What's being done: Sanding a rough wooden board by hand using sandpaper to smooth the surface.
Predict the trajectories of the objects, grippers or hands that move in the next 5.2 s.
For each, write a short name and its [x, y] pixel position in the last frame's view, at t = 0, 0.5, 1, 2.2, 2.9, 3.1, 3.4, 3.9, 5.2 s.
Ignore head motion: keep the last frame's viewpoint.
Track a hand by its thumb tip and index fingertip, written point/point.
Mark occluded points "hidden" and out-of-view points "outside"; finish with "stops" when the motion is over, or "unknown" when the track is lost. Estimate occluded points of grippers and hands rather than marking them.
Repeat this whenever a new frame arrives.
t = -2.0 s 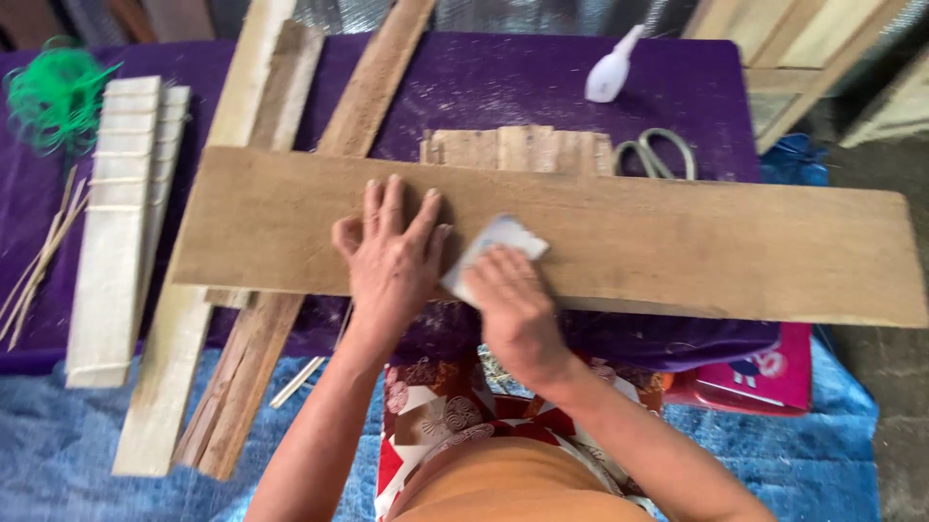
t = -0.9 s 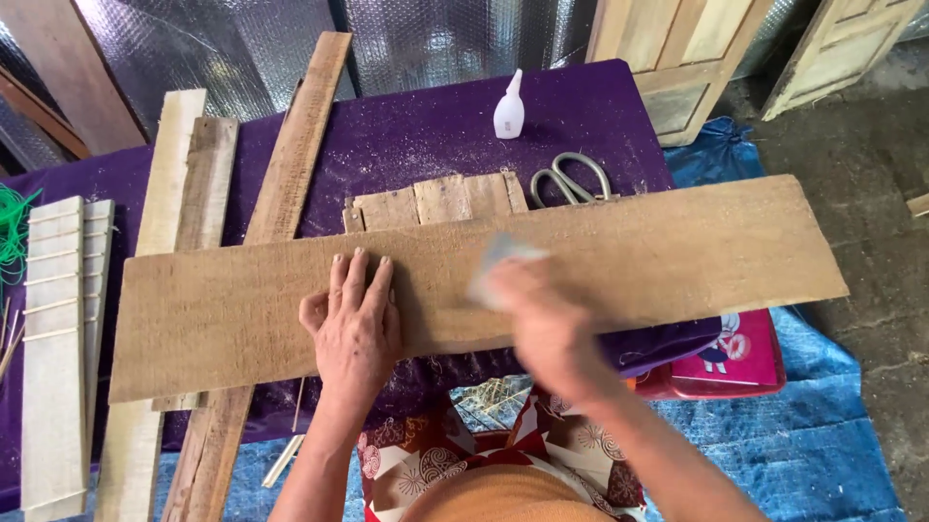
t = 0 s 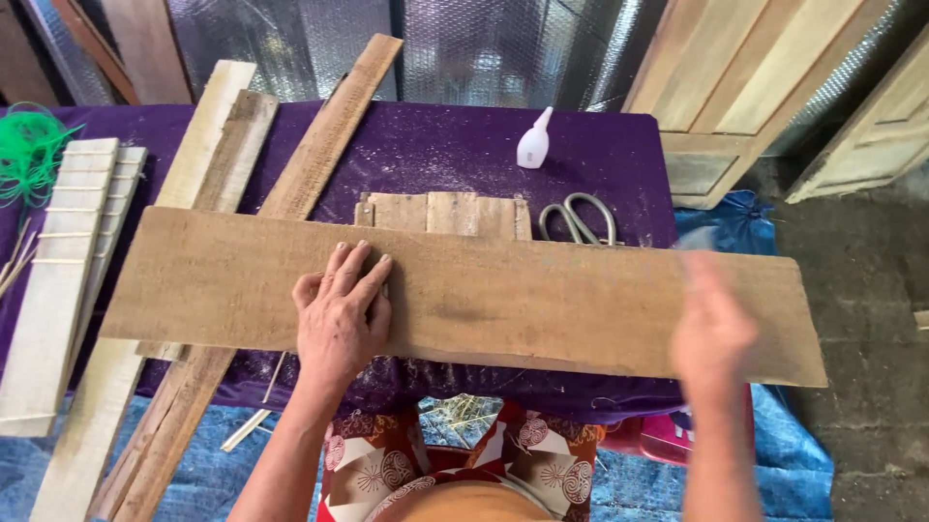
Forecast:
wide brown wooden board: [467, 299] [486, 297] [468, 291] [449, 295] [448, 291] stops
small piece of sandpaper: [697, 246] [643, 245] [553, 232] [758, 260] [667, 276] [792, 273] [681, 284] [771, 294] [613, 308]
right hand: [691, 289]/[687, 259] [633, 273]/[616, 245] [560, 274]/[536, 246] [762, 304]/[742, 271] [689, 281]/[689, 283] [778, 292]/[793, 285] [711, 304]/[697, 297] [758, 327]/[755, 300] [617, 347]/[604, 319]

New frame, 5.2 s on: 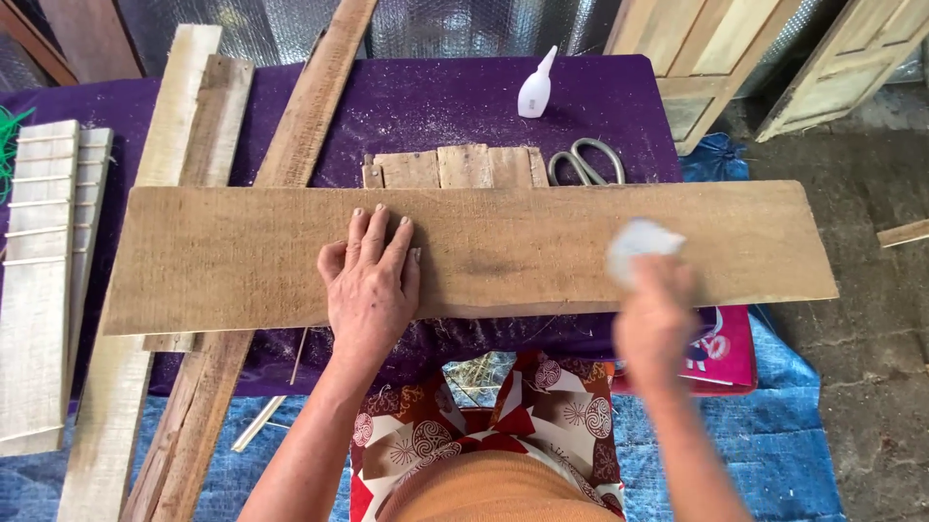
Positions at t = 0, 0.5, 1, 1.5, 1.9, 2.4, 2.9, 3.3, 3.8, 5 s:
wide brown wooden board: [472, 252] [490, 252] [494, 250] [491, 251] [493, 248] [500, 248] stops
small piece of sandpaper: [643, 251] [626, 236] [683, 265] [656, 288] [482, 285] [480, 250] [550, 204] [505, 180] [343, 247] [541, 221]
left hand: [414, 253]/[408, 223] [416, 254]/[409, 224] [382, 290]/[382, 263] [288, 376]/[276, 348] [288, 292]/[296, 283] [303, 295]/[294, 284] [304, 292]/[300, 284] [301, 291]/[300, 286] [301, 292]/[303, 287] [307, 303]/[318, 297]
right hand: [649, 289]/[636, 262] [627, 264]/[613, 243] [680, 291]/[693, 264] [653, 325]/[647, 299] [520, 305]/[496, 285] [502, 277]/[471, 263] [548, 234]/[530, 217] [521, 218]/[493, 199] [375, 270]/[333, 263] [536, 254]/[520, 230]

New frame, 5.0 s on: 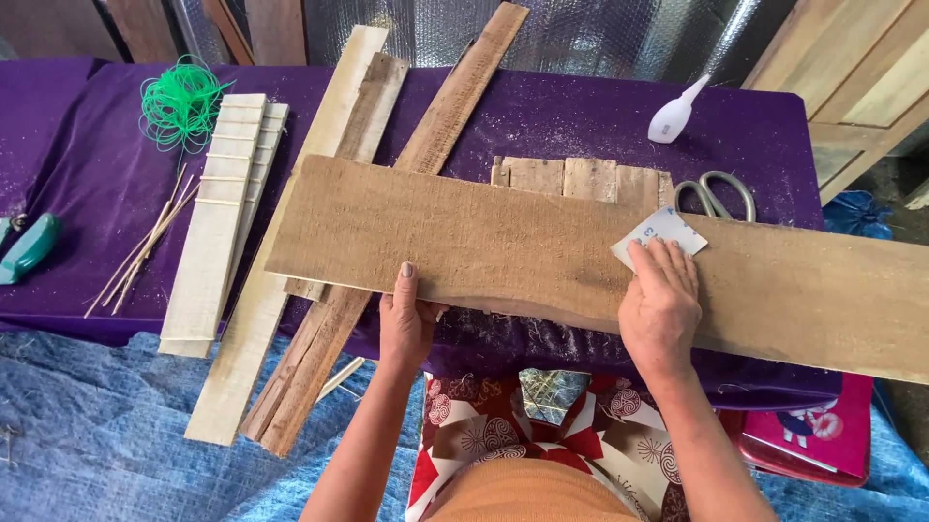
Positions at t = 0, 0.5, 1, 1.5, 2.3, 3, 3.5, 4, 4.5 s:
wide brown wooden board: [602, 265] [607, 268] [598, 265] [613, 265] [604, 270] [578, 258] [449, 196] [497, 212] [485, 204]
small piece of sandpaper: [658, 241] [602, 237] [607, 243] [511, 264] [670, 301] outside [840, 282] [800, 265] [733, 271]
left hand: [410, 278]/[419, 275] [408, 266]/[418, 263] [400, 279]/[414, 278] [392, 279]/[408, 283] [388, 278]/[408, 275] [442, 268]/[445, 274] [326, 213]/[323, 191] [342, 233]/[330, 231] [342, 223]/[331, 229]
right hand: [645, 273]/[633, 245] [589, 270]/[569, 247] [595, 274]/[581, 249] [519, 277]/[498, 263] [672, 333]/[648, 320] outside [839, 292]/[832, 295] [807, 285]/[805, 273] [750, 299]/[720, 288]

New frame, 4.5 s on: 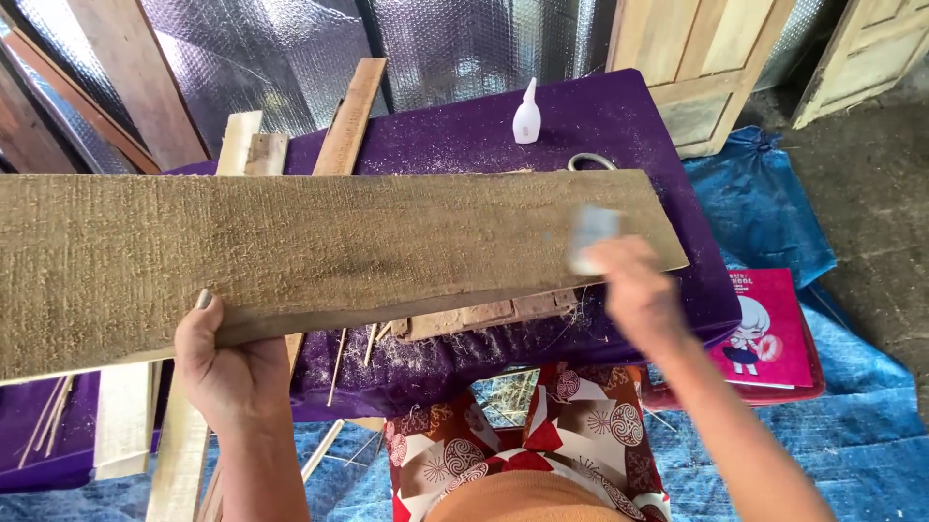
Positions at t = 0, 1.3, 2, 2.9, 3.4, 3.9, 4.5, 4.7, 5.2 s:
wide brown wooden board: [334, 249] [337, 250] [344, 253] [341, 252] [328, 253] [339, 259] [441, 256] [447, 263] [446, 252]
small piece of sandpaper: [595, 239] [637, 188] [662, 172] [410, 216] [620, 186] [706, 213] [556, 201] [482, 233] [485, 233]
left hand: [215, 304]/[204, 312] [219, 306]/[213, 311] [230, 307]/[220, 309] [223, 312]/[214, 317] [229, 300]/[225, 296] [262, 302]/[263, 299] [347, 306]/[355, 296] [353, 323]/[371, 323] [363, 331]/[375, 329]
right hand: [618, 258]/[589, 257] [652, 206]/[619, 206] [677, 197]/[646, 178] [433, 231]/[423, 240] [638, 209]/[617, 204] [726, 249]/[716, 230] [589, 220]/[566, 199] [544, 252]/[512, 226] [661, 402]/[655, 388]

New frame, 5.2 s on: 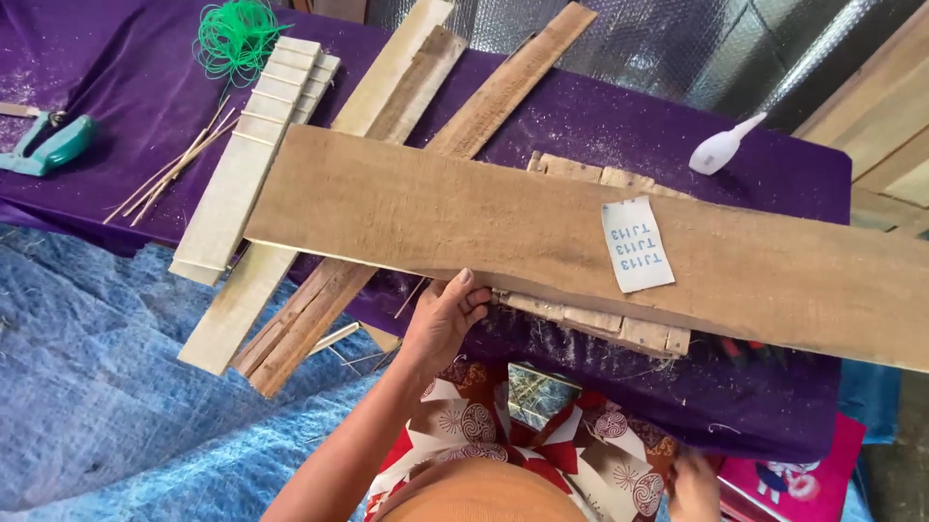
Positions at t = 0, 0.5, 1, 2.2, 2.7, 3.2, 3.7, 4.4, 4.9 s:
wide brown wooden board: [584, 244] [598, 241] [587, 251] [651, 268] [704, 266] [701, 265] [688, 258] stops
small piece of sandpaper: [637, 244] [637, 244] [637, 244] [705, 274] [762, 274] [756, 262] [760, 260] [762, 260] [725, 253]
left hand: [468, 275]/[471, 277] [601, 272]/[606, 255] [607, 208]/[614, 209] [437, 239]/[468, 256] [559, 239]/[569, 256] [540, 239]/[546, 259] [532, 259]/[531, 260] [526, 278]/[532, 246] [542, 259]/[527, 243]

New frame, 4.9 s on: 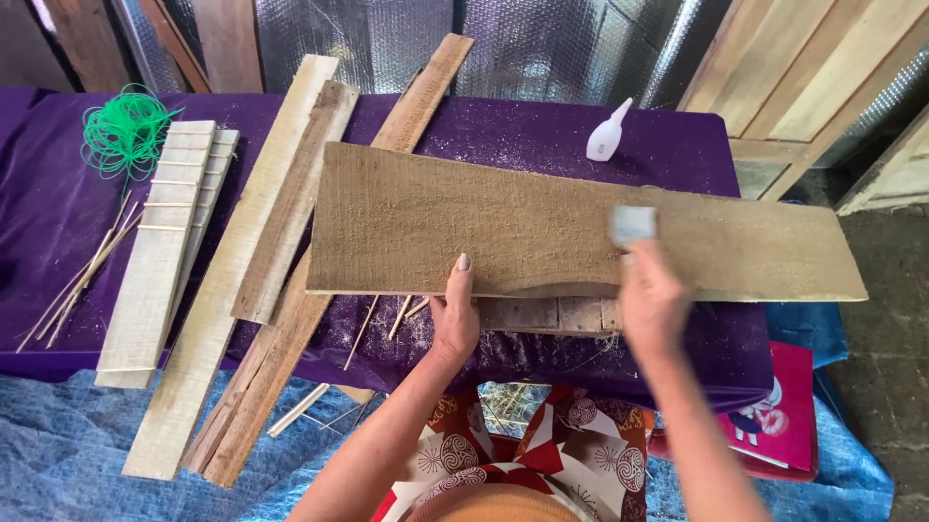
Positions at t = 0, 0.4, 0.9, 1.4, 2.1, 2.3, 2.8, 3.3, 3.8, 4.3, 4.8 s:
small piece of sandpaper: [633, 226] [627, 165] [533, 206] [614, 183] [443, 152] [544, 109] [334, 161] [314, 169] [307, 210] [303, 265] [280, 303]
left hand: [477, 272]/[462, 259] [470, 266]/[455, 266] [475, 266]/[470, 259] [483, 270]/[481, 265] [482, 271]/[479, 260] [493, 272]/[487, 262] [486, 274]/[483, 264] [486, 280]/[485, 273] [479, 267]/[463, 273] [474, 291]/[466, 282] [479, 274]/[472, 270]
right hand: [630, 258]/[620, 243] [640, 211]/[639, 185] [539, 244]/[521, 225] [598, 218]/[586, 191] [481, 188]/[461, 165] [557, 153]/[544, 126] [375, 188]/[336, 162] [354, 189]/[313, 170] [339, 226]/[295, 220] [348, 271]/[309, 272] [323, 319]/[278, 329]

